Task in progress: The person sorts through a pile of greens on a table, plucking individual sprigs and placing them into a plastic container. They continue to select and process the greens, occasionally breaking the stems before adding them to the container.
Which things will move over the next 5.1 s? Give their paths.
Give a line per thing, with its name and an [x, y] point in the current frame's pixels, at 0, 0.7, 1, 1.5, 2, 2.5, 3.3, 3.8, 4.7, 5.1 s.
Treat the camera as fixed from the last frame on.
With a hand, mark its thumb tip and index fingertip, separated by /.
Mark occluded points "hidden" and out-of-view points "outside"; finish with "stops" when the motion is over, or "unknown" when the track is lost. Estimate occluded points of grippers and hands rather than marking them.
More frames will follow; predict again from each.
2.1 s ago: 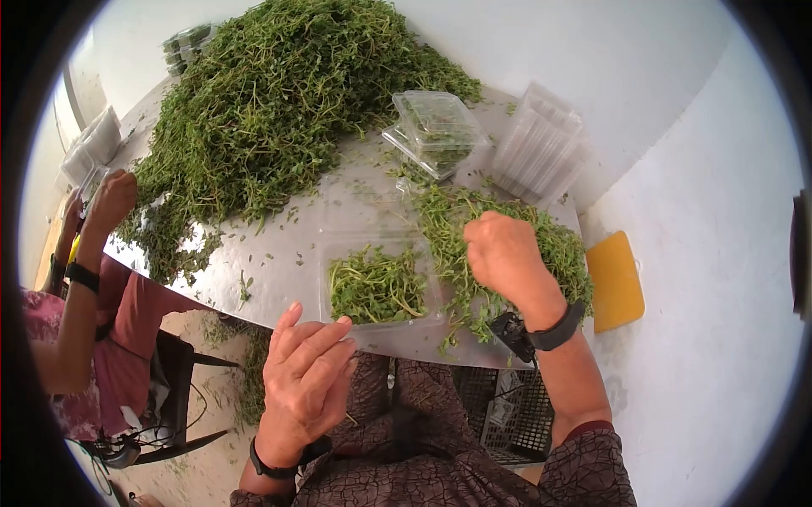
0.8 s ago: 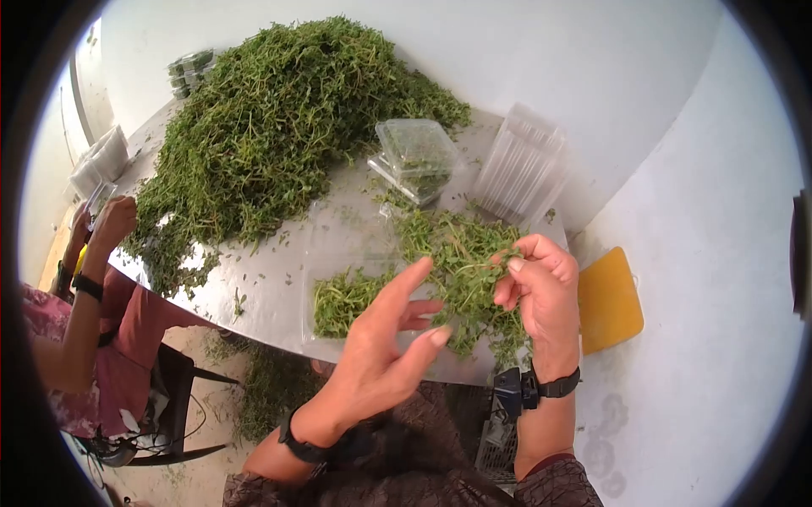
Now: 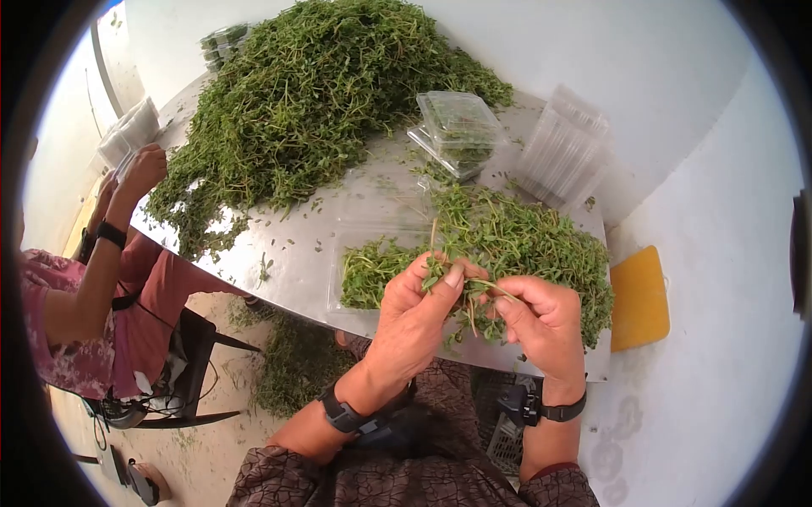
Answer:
bunch of leafy green sprigs: [454, 279] [471, 318] [470, 347] [414, 349] [289, 354] [255, 299] [348, 328] [377, 346] [384, 333] [361, 325]
left hand: [454, 272]/[469, 265] [465, 327]/[483, 317] [461, 357]/[480, 332] [412, 351]/[425, 335] [318, 339]/[318, 332] [256, 294]/[270, 280] [344, 330]/[355, 318] [377, 357]/[393, 345] [379, 343]/[397, 322] [354, 325]/[368, 316]
right hand: [497, 301]/[489, 285] [491, 332]/[494, 292] [487, 349]/[485, 319] [444, 353]/[432, 339] [455, 268]/[448, 255] [371, 246]/[356, 228] [352, 320]/[339, 256] [385, 333]/[369, 316] [424, 308]/[417, 301] [431, 263]/[425, 259]

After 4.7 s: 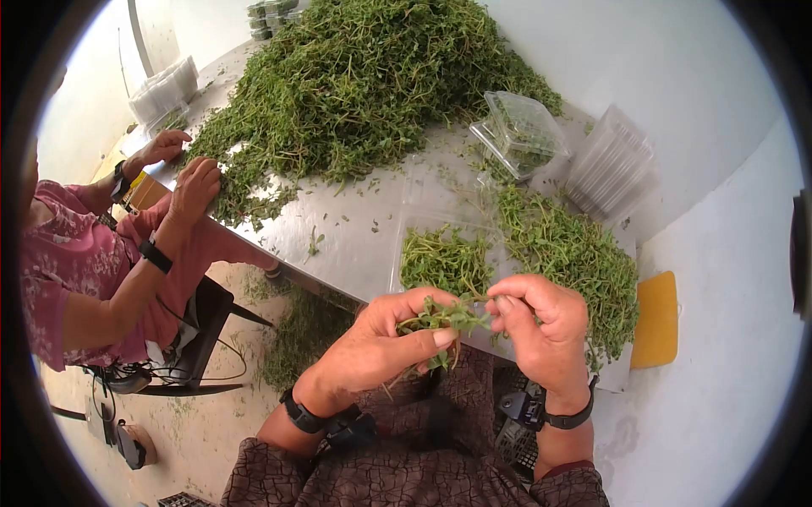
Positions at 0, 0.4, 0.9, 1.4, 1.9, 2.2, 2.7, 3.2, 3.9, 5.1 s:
bunch of leafy green sprigs: [444, 322] [421, 312] [355, 295] [360, 289] [381, 265] [415, 242] [458, 252] [458, 252] hidden hidden
left hand: [451, 331]/[467, 312] [426, 312]/[437, 304] [359, 284]/[368, 282] [360, 284]/[372, 278] [385, 266]/[396, 256] [414, 244]/[422, 233] [434, 271]/[451, 230] [450, 281]/[459, 251] [463, 255]/[481, 242] [459, 315]/[462, 278]
right hand: [496, 301]/[491, 293] [510, 258]/[504, 253] [470, 235]/[464, 230] [461, 250]/[456, 227] [470, 270]/[474, 227] [516, 274]/[523, 244] [527, 293]/[531, 276] [518, 310]/[522, 297] [510, 327]/[517, 318] [468, 272]/[480, 244]

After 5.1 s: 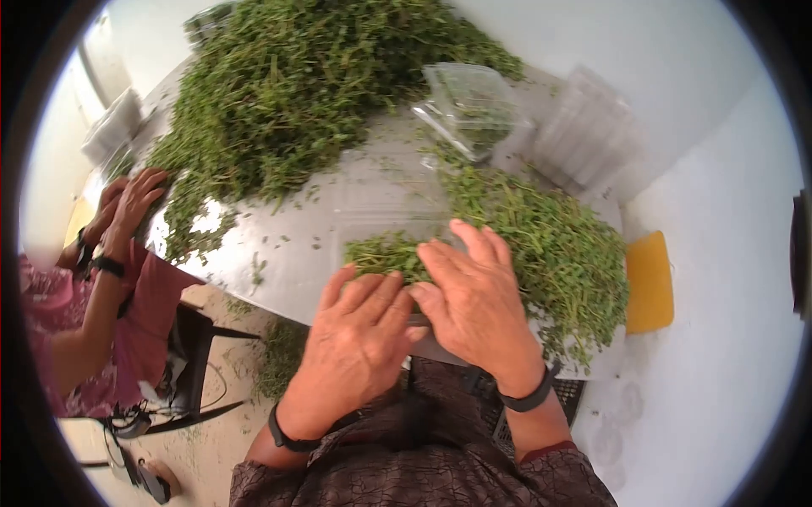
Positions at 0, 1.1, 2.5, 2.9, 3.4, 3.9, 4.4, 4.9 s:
small green sprig: hidden hidden [495, 312] [495, 290] hidden hidden hidden hidden
left hand: [414, 334]/[411, 293] [376, 362]/[386, 353] [431, 405]/[446, 375] [415, 411]/[426, 395] [403, 406]/[415, 395] [409, 399]/[411, 385] [386, 383]/[389, 370] [374, 342]/[387, 311]
right hand: [417, 285]/[429, 249] [511, 289]/[511, 285] [503, 317]/[497, 308] [508, 292]/[516, 294] [503, 290]/[511, 294] [530, 287]/[525, 282] [439, 258]/[439, 243] [479, 311]/[489, 290]

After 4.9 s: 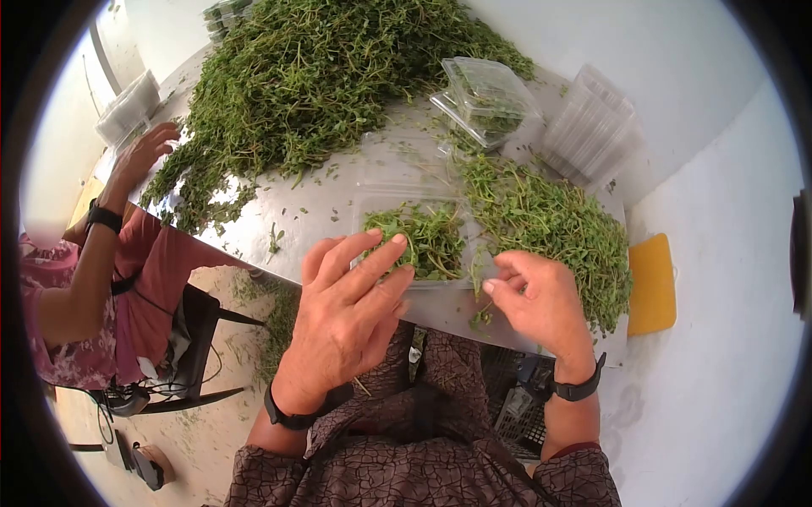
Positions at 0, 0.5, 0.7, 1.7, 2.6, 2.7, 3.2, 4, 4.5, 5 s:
thin leafy green sprig: hidden hidden hidden hidden [517, 350] [516, 355] [521, 358] [509, 361] [473, 364] [442, 409]
left hand: [389, 306]/[404, 273] [411, 283]/[405, 255] [407, 282]/[402, 256] [387, 339]/[398, 327] [370, 409]/[382, 396] [342, 414]/[349, 403] [315, 459]/[321, 458] [331, 466]/[332, 466] [342, 391]/[353, 376] [428, 410]/[450, 385]
right hand: [490, 285]/[499, 266] [463, 306]/[487, 291] [478, 297]/[493, 298] [499, 284]/[506, 288] [520, 366]/[523, 366] [518, 375]/[522, 376] [525, 377]/[529, 376] [513, 374]/[517, 373] [485, 385]/[484, 384] [456, 403]/[453, 404]

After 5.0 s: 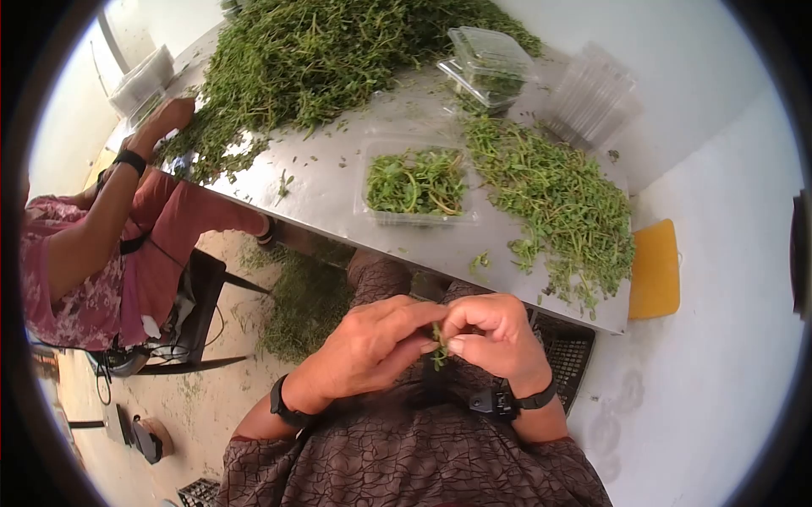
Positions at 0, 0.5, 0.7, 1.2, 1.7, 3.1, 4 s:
thin leafy green sprig: [439, 347] [425, 353] [423, 333] [439, 306] [397, 176] hidden hidden
left hand: [425, 350]/[447, 318] [419, 346]/[412, 338] [421, 341]/[415, 333] [428, 317]/[428, 307] [382, 182]/[386, 168] [407, 272]/[410, 255] [426, 319]/[437, 302]
right hand: [453, 342]/[450, 343] [428, 349]/[426, 343] [431, 347]/[431, 337] [452, 307]/[450, 305] [502, 181]/[496, 174] [595, 291]/[598, 290] [598, 235]/[602, 243]

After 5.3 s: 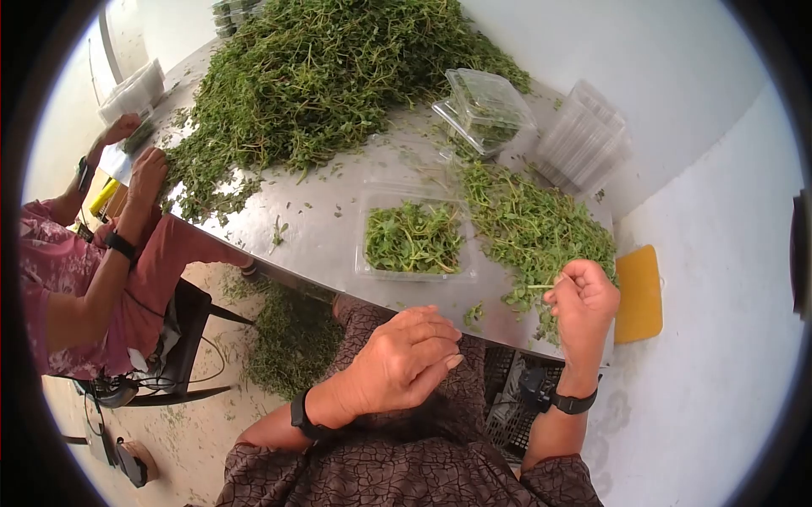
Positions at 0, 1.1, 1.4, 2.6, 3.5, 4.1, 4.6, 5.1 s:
leafy green sprig cluster: hidden hidden hidden hidden [553, 274] [547, 277] [518, 293] [459, 315]
left hand: [452, 360]/[454, 351] [415, 352]/[414, 342] [410, 356]/[416, 350] [428, 381]/[432, 374] unknown
right hand: [560, 276]/[558, 277] [485, 247]/[487, 234] [565, 300]/[570, 288] [528, 300]/[526, 279] [560, 280]/[557, 261] [564, 276]/[562, 262] [529, 307]/[530, 290] [455, 341]/[462, 325]

